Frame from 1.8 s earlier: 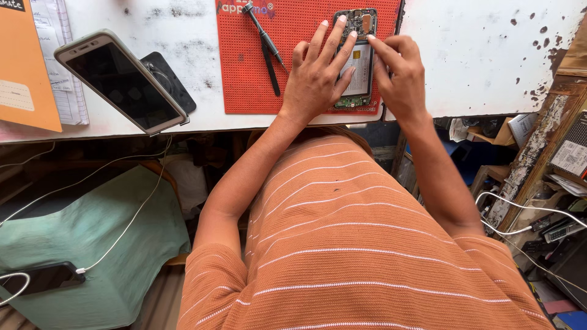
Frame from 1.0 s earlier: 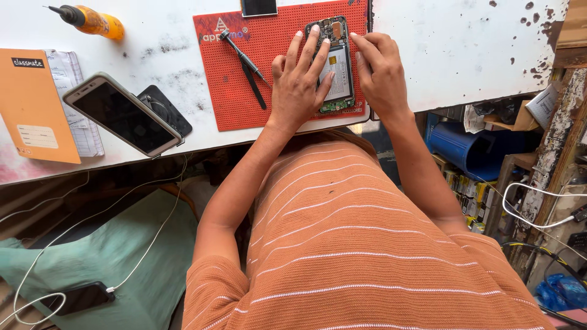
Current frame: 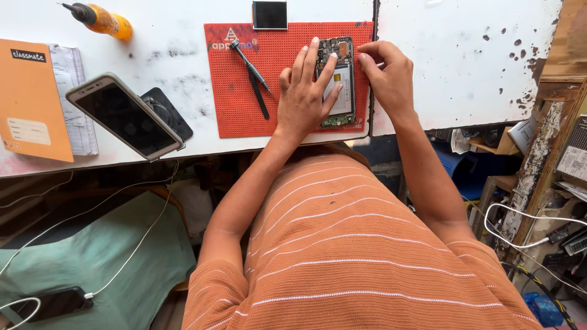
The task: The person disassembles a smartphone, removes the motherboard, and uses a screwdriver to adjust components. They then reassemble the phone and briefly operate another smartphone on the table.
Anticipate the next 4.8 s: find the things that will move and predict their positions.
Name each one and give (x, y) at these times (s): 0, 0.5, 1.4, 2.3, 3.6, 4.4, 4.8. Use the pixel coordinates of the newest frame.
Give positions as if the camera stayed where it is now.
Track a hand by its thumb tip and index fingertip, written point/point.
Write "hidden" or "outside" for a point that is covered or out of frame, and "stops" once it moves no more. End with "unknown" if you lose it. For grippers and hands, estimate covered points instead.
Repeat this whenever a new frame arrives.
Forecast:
left hand: (341, 86)/(333, 54) (340, 84)/(332, 54) (341, 84)/(333, 55) (338, 82)/(331, 54) (334, 81)/(322, 49) stops
right hand: (361, 53)/(359, 49) (354, 44)/(358, 45) (356, 36)/(358, 34) (342, 46)/(335, 34) (352, 47)/(357, 47) (351, 45)/(358, 46) (363, 47)/(359, 37)

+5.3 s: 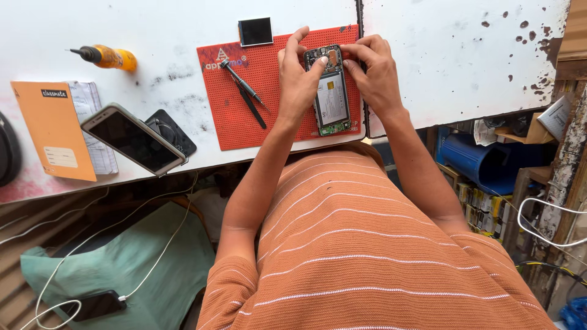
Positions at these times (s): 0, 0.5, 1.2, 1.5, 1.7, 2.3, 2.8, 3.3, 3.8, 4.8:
opened smartphone with exposed battery and circuit board: (329, 91) (323, 90) (325, 92) (324, 92) (321, 91) (305, 94) (296, 83) (309, 117) (314, 119) (305, 124)
small black SIM tray: hidden hidden hidden hidden (344, 60) (334, 53) stops
left hand: (323, 57)/(305, 27) (322, 69)/(317, 42) (324, 71)/(321, 44) (322, 72)/(317, 46) (319, 72)/(314, 47) (298, 68)/(292, 48) (269, 72)/(253, 55) (263, 114)/(268, 96) (273, 121)/(275, 104) (263, 104)/(267, 86)
right hand: (344, 62)/(342, 47) (343, 66)/(347, 54) (346, 70)/(353, 56) (343, 65)/(346, 55) (348, 59)/(342, 55) (358, 56)/(354, 51) (349, 107)/(336, 87) (357, 106)/(355, 85) (358, 104)/(359, 89) (356, 116)/(356, 109)

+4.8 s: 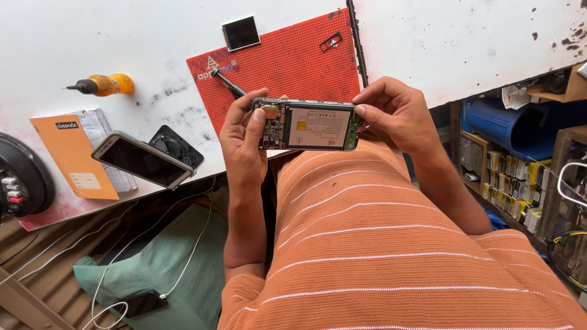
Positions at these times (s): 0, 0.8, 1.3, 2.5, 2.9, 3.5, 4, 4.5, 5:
opened smartphone with exposed battery and circuit board: (306, 126) (250, 130) (186, 168) (212, 146) (214, 145) (214, 148) (220, 145) (232, 137) (228, 140)
black tweezers: (236, 94) (221, 109) (213, 116) (300, 201) (304, 204) (309, 202) (305, 196) (314, 198) (319, 159)
left hand: (259, 111)/(262, 92) (280, 150)/(245, 121) (234, 197)/(171, 165) (266, 180)/(190, 152) (266, 180)/(193, 150) (273, 177)/(188, 152) (278, 173)/(193, 149) (290, 170)/(194, 139) (288, 165)/(195, 150)
right hand: (360, 109)/(359, 101) (306, 123)/(299, 116) (243, 114)/(241, 114) (308, 165)/(310, 152) (307, 164)/(311, 158) (315, 166)/(313, 156) (316, 164)/(313, 159) (331, 169)/(326, 164) (327, 134)/(324, 135)

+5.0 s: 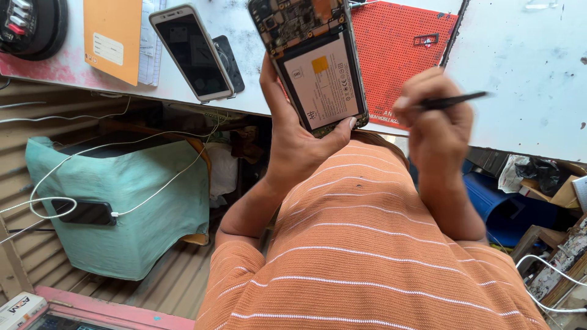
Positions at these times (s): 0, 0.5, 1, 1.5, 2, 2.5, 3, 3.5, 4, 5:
opened smartphone with exposed battery and circuit board: (312, 62) (323, 66) (318, 66) (350, 85) (371, 104) (363, 121) (362, 128) (351, 107) (370, 148) (383, 168)
black tweezers: (442, 102) (410, 105) (401, 104) (442, 104) (447, 84) (432, 103) (425, 107) (424, 95) (436, 110) (437, 201)
left hand: (349, 121)/(277, 53) (355, 120)/(285, 64) (351, 121)/(284, 63) (364, 145)/(324, 69) (374, 145)/(353, 85) (357, 109)/(355, 99) (357, 107)/(361, 92) (322, 76)/(326, 77) (347, 141)/(364, 108) (366, 147)/(387, 121)
right hand: (407, 107)/(406, 105) (369, 117)/(375, 103) (361, 117)/(367, 103) (401, 108)/(403, 93) (399, 91)/(403, 79) (390, 115)/(390, 95) (383, 110)/(384, 99) (407, 104)/(390, 89) (401, 118)/(392, 106) (400, 180)/(427, 173)

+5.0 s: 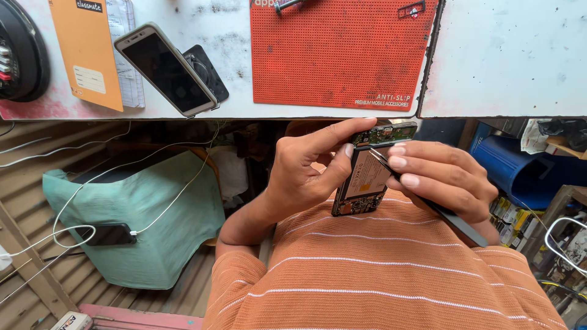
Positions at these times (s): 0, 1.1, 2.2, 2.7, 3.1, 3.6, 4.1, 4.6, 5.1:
left hand: (349, 148)/(367, 118) (358, 150)/(376, 119) (362, 148)/(378, 122) stops
right hand: (388, 180)/(413, 173) (378, 175)/(395, 168) (377, 171)/(399, 170) stops

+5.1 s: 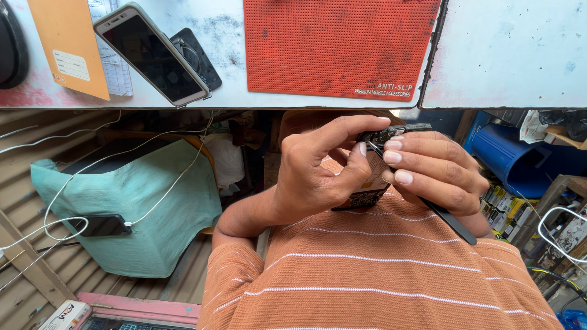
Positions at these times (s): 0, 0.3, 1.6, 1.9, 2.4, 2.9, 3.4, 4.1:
opened smartphone with exposed battery and circuit board: (374, 171) (374, 171) (375, 170) (376, 170) (376, 170) (378, 169) (386, 172) (387, 179)
black tweezers: (425, 199) (425, 199) (426, 198) (426, 198) (426, 198) (421, 202) (461, 206) (459, 218)
left hand: (365, 144)/(383, 117) (364, 145)/(383, 118) (363, 146)/(381, 117) (364, 146)/(381, 117) (365, 144)/(381, 118) (367, 145)/(378, 123) (368, 155)/(386, 133) (376, 169)/(391, 148)
right hand: (381, 172)/(402, 170) (381, 174)/(402, 169) (381, 175)/(404, 170) (382, 175)/(405, 170) (383, 173)/(405, 169) (381, 176)/(397, 172) (412, 190)/(455, 186) (416, 203)/(432, 189)

